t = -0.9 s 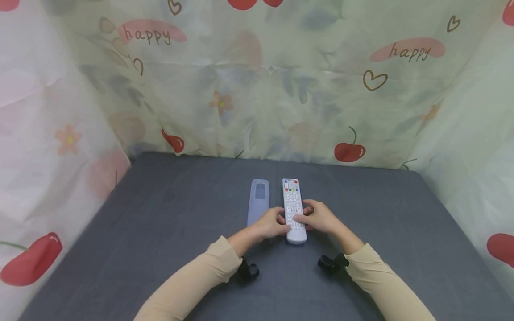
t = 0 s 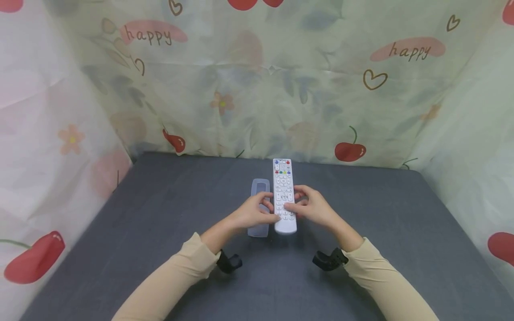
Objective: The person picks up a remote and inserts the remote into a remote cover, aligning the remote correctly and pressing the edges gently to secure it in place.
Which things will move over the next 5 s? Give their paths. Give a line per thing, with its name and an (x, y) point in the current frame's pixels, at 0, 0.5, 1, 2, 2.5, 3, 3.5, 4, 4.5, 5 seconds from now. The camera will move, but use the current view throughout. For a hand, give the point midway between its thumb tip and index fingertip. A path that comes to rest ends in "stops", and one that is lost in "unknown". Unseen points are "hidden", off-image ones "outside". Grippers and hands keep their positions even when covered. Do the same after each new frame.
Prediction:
white remote control: (284, 195) (276, 194) (274, 193) (274, 193) (277, 188) (280, 184) (278, 197) stops
left hand: (276, 204) (267, 193) (265, 192) (265, 193) (266, 189) stops
right hand: (287, 195) (279, 194) (278, 191) (280, 192) (281, 190) (282, 188) (283, 190) (287, 184) (281, 187) (280, 188)

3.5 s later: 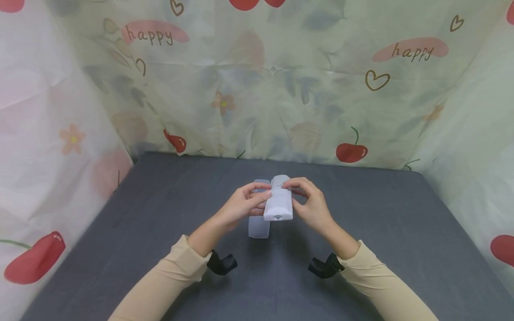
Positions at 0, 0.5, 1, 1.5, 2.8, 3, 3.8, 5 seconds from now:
translucent silicone remote cover: (259, 220) (259, 220) (259, 220) (259, 220) (259, 220) (259, 220) (261, 209) (255, 199)
left hand: (270, 189) (268, 188) (270, 188) (269, 189) (252, 190) (253, 195) (252, 203) (253, 191)

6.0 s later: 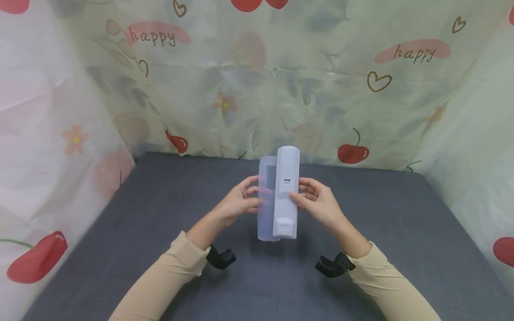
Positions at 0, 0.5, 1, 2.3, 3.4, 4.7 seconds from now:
white remote control: (287, 192) (292, 186) (306, 167) (312, 163) (307, 165) (304, 165)
translucent silicone remote cover: (267, 199) (270, 201) (272, 206) (277, 209) stops
right hand: (290, 187) (296, 182) (310, 167) (317, 165) (310, 167) (307, 166)

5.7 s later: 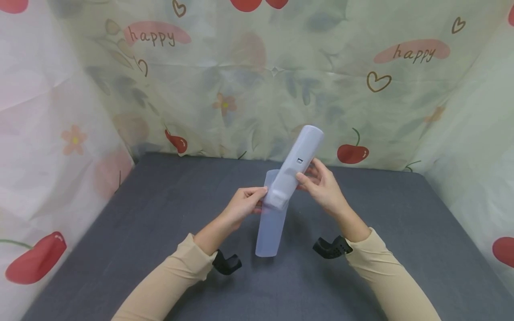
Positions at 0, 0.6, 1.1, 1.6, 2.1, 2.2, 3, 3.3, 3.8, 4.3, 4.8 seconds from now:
white remote control: (294, 169) (289, 172) (287, 175) (285, 177) (283, 177) (283, 177) (275, 173) (278, 170) (278, 173) (279, 176) (286, 171)
right hand: (297, 166) (290, 169) (289, 172) (287, 174) (286, 174) (286, 174) (287, 192) (289, 186) (287, 186) (284, 180) (291, 172)

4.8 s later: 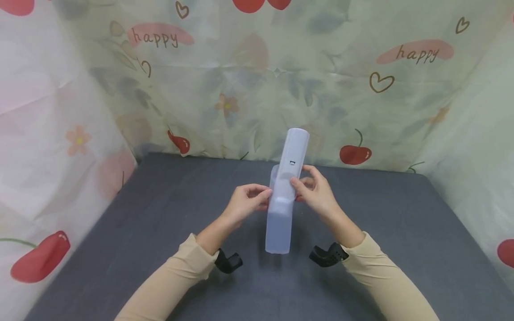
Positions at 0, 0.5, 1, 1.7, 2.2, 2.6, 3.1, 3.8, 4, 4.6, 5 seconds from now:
white remote control: (288, 172) (285, 172) (285, 176) (281, 175) (271, 181) (271, 182) (275, 177) (275, 182) (275, 183) (275, 187) (282, 182)
translucent silicone remote cover: (279, 219) (279, 222) (278, 224) (280, 223) (279, 227) (277, 229) (279, 226) (279, 229) (280, 229) (273, 232) (276, 229)
left hand: (272, 190) (270, 190) (270, 190) (270, 176) (268, 172) (268, 173) (270, 169) (270, 173) (271, 173) (270, 176) (266, 178)
right hand: (293, 173) (289, 174) (288, 177) (286, 176) (283, 187) (285, 195) (286, 188) (287, 188) (287, 188) (282, 179) (288, 174)

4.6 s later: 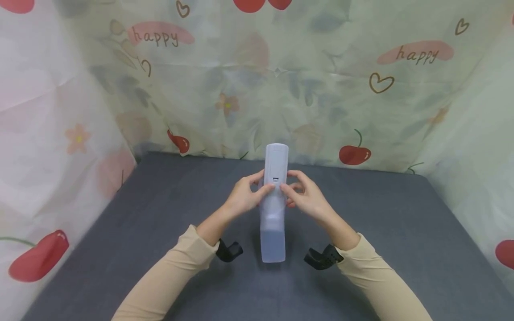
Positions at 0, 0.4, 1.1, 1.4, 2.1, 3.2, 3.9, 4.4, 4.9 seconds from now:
left hand: (270, 176) (266, 177) (268, 191) (268, 191) (266, 187) (267, 175) stops
right hand: (282, 179) (287, 174) (287, 174) (286, 176) (283, 179) (282, 191) stops

